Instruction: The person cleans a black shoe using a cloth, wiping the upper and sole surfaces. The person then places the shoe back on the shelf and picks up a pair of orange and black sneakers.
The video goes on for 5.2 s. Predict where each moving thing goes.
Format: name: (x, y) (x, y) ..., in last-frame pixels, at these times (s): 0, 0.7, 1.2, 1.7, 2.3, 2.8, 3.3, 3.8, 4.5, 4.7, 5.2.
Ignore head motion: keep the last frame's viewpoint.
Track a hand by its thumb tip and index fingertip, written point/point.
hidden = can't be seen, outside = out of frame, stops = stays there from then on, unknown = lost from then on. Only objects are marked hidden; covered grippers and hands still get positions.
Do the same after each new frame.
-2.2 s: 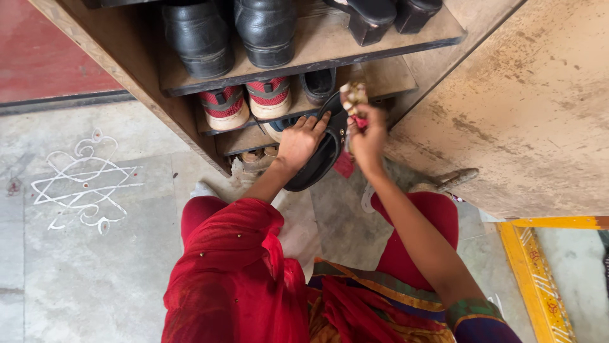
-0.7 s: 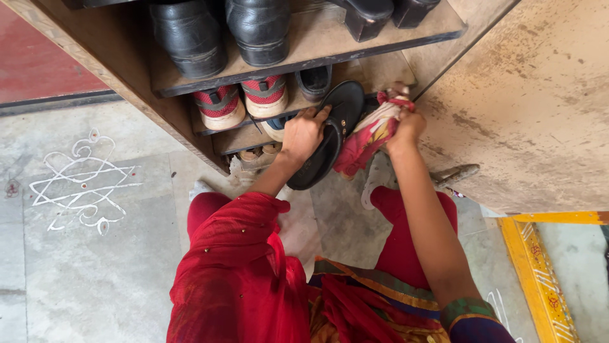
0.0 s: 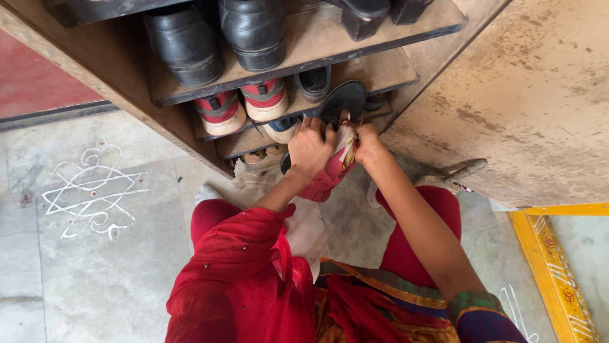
black thong sandal: (333, 116) (328, 119) (304, 132) (301, 133) (301, 135) (307, 129) (308, 130) (307, 132) (331, 122) (336, 117) (334, 115)
red patterned cloth: (335, 164) (352, 151) (346, 111) (356, 135) (347, 142) (349, 139) (350, 140) (348, 137) (343, 147) (353, 144) (350, 141)
left hand: (330, 125)/(321, 123) (326, 121)/(321, 124) (337, 120)/(336, 120) (336, 118)/(331, 112) (333, 125)/(324, 119) (335, 126)/(332, 115) (334, 125)/(329, 115) (336, 121)/(333, 114) (335, 122)/(328, 116) stops
right hand: (349, 127)/(341, 124) (381, 109)/(373, 100) (342, 107)/(343, 93) (351, 109)/(341, 102) (347, 108)/(327, 102) (355, 102)/(344, 95) (356, 102)/(349, 90) (349, 103)/(341, 93) (355, 127)/(357, 114) (367, 104)/(367, 94) (356, 109)/(352, 100)

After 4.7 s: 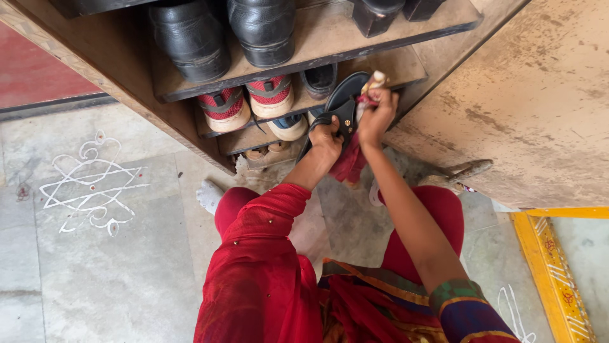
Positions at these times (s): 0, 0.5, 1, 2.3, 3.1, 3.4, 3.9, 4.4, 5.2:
black thong sandal: (338, 114) (335, 112) (338, 112) (344, 117) (355, 111) (356, 103) (359, 81) (362, 96) (357, 87)
red patterned cloth: (355, 143) (352, 139) (359, 142) (365, 189) (392, 151) (382, 119) (356, 142) (350, 175) (356, 154)
left hand: (337, 123)/(329, 116) (336, 120)/(328, 114) (335, 125)/(329, 117) (337, 120)/(336, 118) (342, 114)/(334, 116) (349, 96)/(341, 100) (348, 88)/(343, 91) (345, 83)/(341, 91) (364, 119)/(345, 91)
right hand: (369, 102)/(370, 92) (358, 107)/(355, 98) (364, 101)/(360, 94) (360, 156)/(350, 133) (394, 118)/(376, 92) (390, 89)/(400, 81) (355, 93)/(357, 85) (360, 145)/(359, 145) (367, 126)/(364, 128)

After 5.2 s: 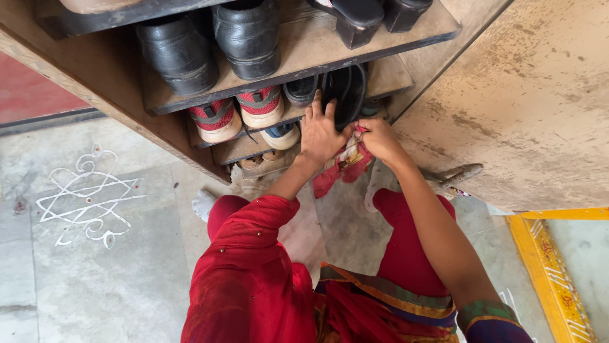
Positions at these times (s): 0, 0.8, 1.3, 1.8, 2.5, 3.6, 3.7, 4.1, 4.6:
black thong sandal: (344, 95) (332, 100) (339, 95) (328, 91) (324, 93) (322, 95) (322, 95) (318, 92) (318, 92)
red patterned cloth: (345, 160) (348, 137) (364, 152) (343, 141) (331, 139) (333, 135) (334, 135) (330, 144) (331, 137)
left hand: (352, 127)/(332, 99) (346, 123)/(314, 92) (350, 122)/(311, 88) (325, 105)/(294, 94) (322, 102)/(303, 101) stops
right hand: (356, 133)/(353, 134) (348, 109)/(343, 93) (374, 103)/(371, 92) (342, 102)/(346, 83) (344, 96)/(341, 80) (355, 76)/(354, 62) (354, 74)/(354, 62) (338, 98)/(330, 83) (347, 85)/(346, 71)

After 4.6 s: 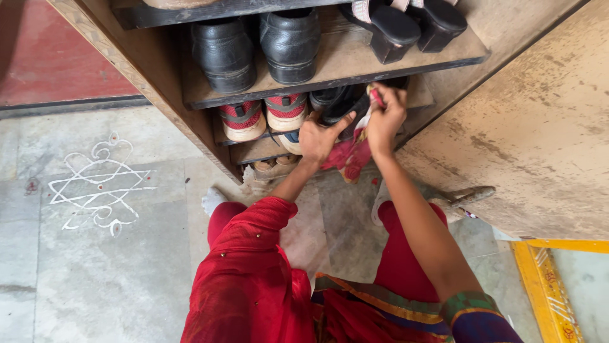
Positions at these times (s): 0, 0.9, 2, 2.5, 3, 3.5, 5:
black thong sandal: (347, 103) (363, 101) (365, 103) (361, 108) (367, 105) (360, 108) (363, 112)
red patterned cloth: (353, 148) (350, 166) (345, 162) (364, 151) (337, 167) (368, 144) (373, 152)
left hand: (352, 115)/(331, 111) (362, 120)/(327, 110) (341, 108)/(327, 126) (339, 107)/(330, 114) (338, 104)/(331, 121) (341, 106)/(336, 124) (350, 115)/(334, 126)
right hand: (374, 99)/(375, 86) (361, 131)/(368, 122) (357, 135)/(352, 119) (395, 113)/(392, 94) (349, 146)/(341, 134) (398, 116)/(397, 106) (391, 114)/(389, 105)

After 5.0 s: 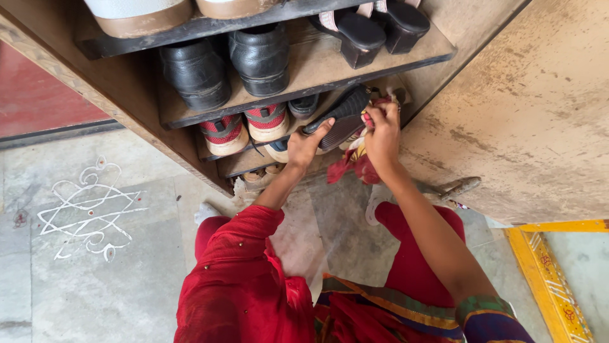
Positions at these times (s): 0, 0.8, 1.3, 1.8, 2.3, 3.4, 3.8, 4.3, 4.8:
black thong sandal: (343, 116) (355, 111) (353, 111) (357, 108) (356, 113) (385, 159) (345, 131) (331, 136) (335, 135)
red patterned cloth: (358, 154) (366, 149) (355, 125) (346, 135) (355, 189) (412, 198) (380, 151) (335, 118) (348, 159)
left hand: (330, 121)/(317, 133) (359, 138)/(327, 127) (351, 144)/(328, 125) (346, 145)/(330, 131) (356, 147)/(333, 128) (362, 158)/(367, 138) (338, 134)/(330, 119) (319, 126)/(309, 112) (328, 123)/(316, 111)
right hand: (371, 116)/(368, 107) (386, 115)/(384, 108) (345, 128)/(349, 114) (344, 135)/(335, 128) (362, 129)/(374, 128) (430, 139)/(421, 143) (424, 103)/(419, 104) (331, 129)/(330, 121) (357, 108)/(354, 97)

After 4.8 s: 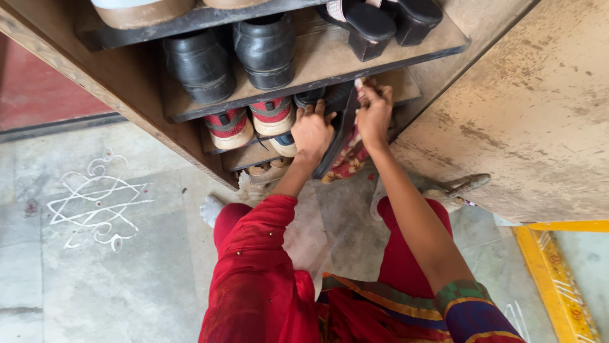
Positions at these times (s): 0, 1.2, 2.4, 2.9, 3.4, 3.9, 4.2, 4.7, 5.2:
black thong sandal: (340, 126) (340, 129) (342, 130) (345, 122) (370, 149) (396, 90) (371, 86) (360, 81) (354, 77)
red patterned cloth: (353, 151) (341, 176) (348, 181) (360, 190) (406, 185) (388, 157) (354, 142) (346, 141) (352, 123)
black thong sandal: (308, 97) (308, 97) (308, 97) (308, 97) (308, 97) (308, 97) (316, 92) (323, 89) (323, 83)
left hand: (333, 114)/(321, 101) (336, 117)/(331, 98) (338, 119)/(334, 101) (344, 124)/(340, 110) (355, 155)/(360, 139) (319, 111)/(292, 91) (325, 114)/(303, 87) (334, 101)/(319, 81) (332, 106)/(326, 89)
right hand: (363, 98)/(360, 87) (356, 125)/(349, 110) (354, 124)/(347, 119) (360, 148)/(363, 143) (397, 163)/(399, 129) (405, 116)/(426, 104) (358, 100)/(382, 89) (345, 90)/(372, 71) (382, 63)/(389, 67)

